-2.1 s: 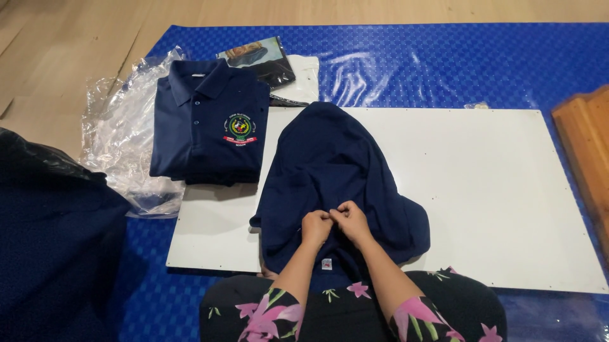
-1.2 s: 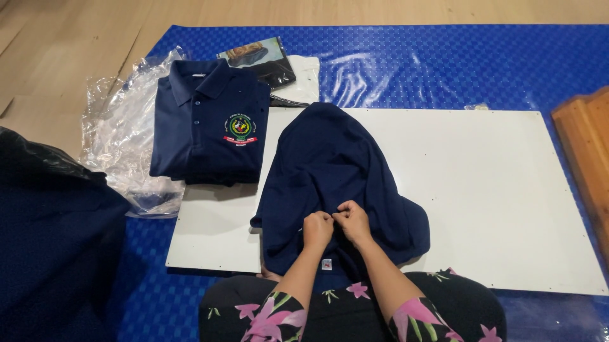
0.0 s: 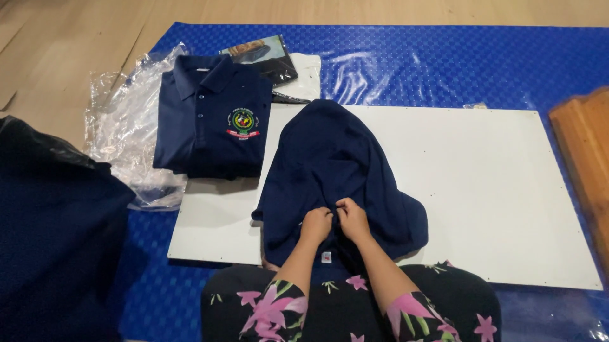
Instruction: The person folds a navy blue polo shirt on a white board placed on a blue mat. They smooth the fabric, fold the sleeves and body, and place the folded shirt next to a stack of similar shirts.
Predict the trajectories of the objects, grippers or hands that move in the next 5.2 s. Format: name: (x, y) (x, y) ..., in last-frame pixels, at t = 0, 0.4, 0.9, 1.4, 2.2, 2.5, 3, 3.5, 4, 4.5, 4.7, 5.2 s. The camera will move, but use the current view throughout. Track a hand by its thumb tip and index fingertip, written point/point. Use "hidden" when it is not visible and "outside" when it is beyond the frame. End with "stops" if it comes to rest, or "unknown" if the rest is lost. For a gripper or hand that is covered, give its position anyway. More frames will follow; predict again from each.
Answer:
left hand: (330, 213)/(329, 213) (339, 245)/(332, 226) (325, 230)/(322, 225) (331, 234)/(324, 232) (328, 231)/(325, 228) (327, 229)/(324, 224) (328, 233)/(327, 229) (327, 233)/(327, 230) (329, 234)/(328, 230) (327, 228)/(325, 231) (327, 236)/(326, 235) (325, 236)/(326, 235)
right hand: (339, 208)/(337, 205) (342, 225)/(339, 220) (337, 236)/(335, 229) (330, 238)/(332, 234) (333, 234)/(335, 235) (333, 232)/(340, 231) (332, 232)/(339, 229) (331, 233)/(340, 229) (327, 233)/(337, 226) (326, 233)/(335, 225) (327, 234)/(331, 227) (327, 229)/(336, 223)

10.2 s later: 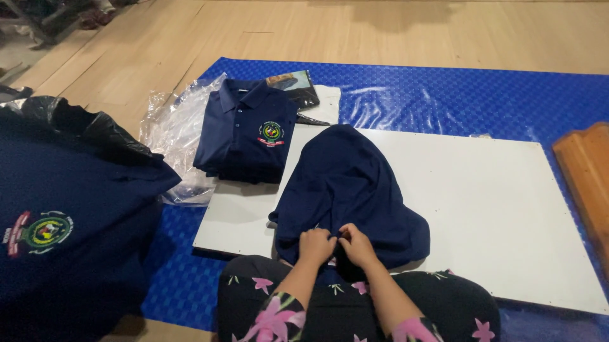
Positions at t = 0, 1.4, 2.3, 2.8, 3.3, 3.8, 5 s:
navy blue polo shirt: (345, 200) (348, 189) (343, 188) (341, 187) (340, 185) (339, 186) (327, 196)
left hand: (335, 238)/(329, 236) (271, 208)/(258, 217) (260, 199)/(245, 197) (285, 227)/(291, 213) (331, 227)/(324, 233) (326, 208)/(324, 212) (341, 238)/(344, 226)
right hand: (340, 239)/(340, 231) (442, 213)/(463, 214) (433, 203)/(441, 194) (388, 216)/(383, 204) (387, 214)/(384, 211) (401, 224)/(398, 218) (363, 253)/(357, 232)

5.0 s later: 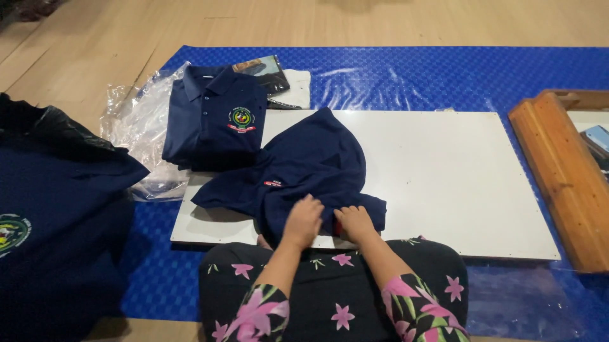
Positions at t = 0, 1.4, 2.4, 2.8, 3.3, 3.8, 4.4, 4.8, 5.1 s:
navy blue polo shirt: (304, 179) (302, 176) (307, 187) (309, 185) (305, 184) (303, 177) (335, 174) (337, 173) (336, 169)
left hand: (320, 218)/(323, 206) (303, 202)/(300, 198) (352, 246)/(351, 241) (353, 252)/(354, 249) (347, 233)/(350, 230) (317, 204)/(319, 195) (316, 241)/(311, 226) (310, 218)/(310, 216) (304, 217)/(305, 205)
right hand: (343, 231)/(336, 212) (361, 199)/(368, 195) (390, 195)/(388, 188) (411, 212)/(401, 213) (396, 202)/(395, 196) (378, 201)/(372, 192) (357, 214)/(365, 216) (332, 227)/(336, 213) (355, 188)/(355, 185)

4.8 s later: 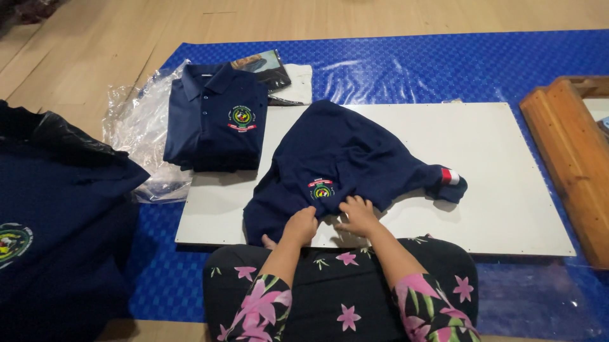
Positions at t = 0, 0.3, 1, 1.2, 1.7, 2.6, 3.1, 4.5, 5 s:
navy blue polo shirt: (340, 171) (339, 168) (336, 172) (337, 174) (337, 174) (337, 166) (335, 168) (326, 178) (314, 175)
left hand: (313, 218)/(313, 215) (307, 218)/(308, 205) (273, 205)/(274, 197) (273, 204)/(274, 196) (273, 205)/(273, 200) (265, 204)/(266, 198) (266, 200)/(275, 195) (353, 246)/(351, 224) (348, 204)/(343, 214)
right hand: (336, 227)/(340, 212) (359, 186)/(359, 184) (390, 205)/(394, 211) (382, 200)/(386, 228) (382, 201)/(385, 196) (415, 183)/(415, 186) (410, 197)/(411, 194) (388, 209)/(386, 211) (367, 199)/(370, 191)

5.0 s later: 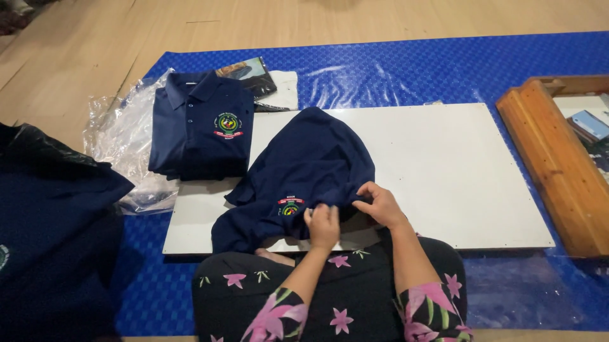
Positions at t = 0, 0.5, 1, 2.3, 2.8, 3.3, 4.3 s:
navy blue polo shirt: (303, 181) (306, 185) (326, 183) (355, 178) (381, 189) (369, 201) (344, 152)
left hand: (337, 207)/(332, 217) (349, 235)/(356, 220) (279, 213)/(261, 212) (321, 235)/(315, 225) (333, 239)/(305, 218) (303, 201)/(303, 203) (268, 206)/(272, 195)
right hand: (355, 201)/(357, 193) (408, 183)/(397, 183) (431, 194)/(427, 184) (316, 176)/(304, 171) (405, 182)/(413, 183) (412, 196)/(416, 200) (459, 163)/(460, 161)

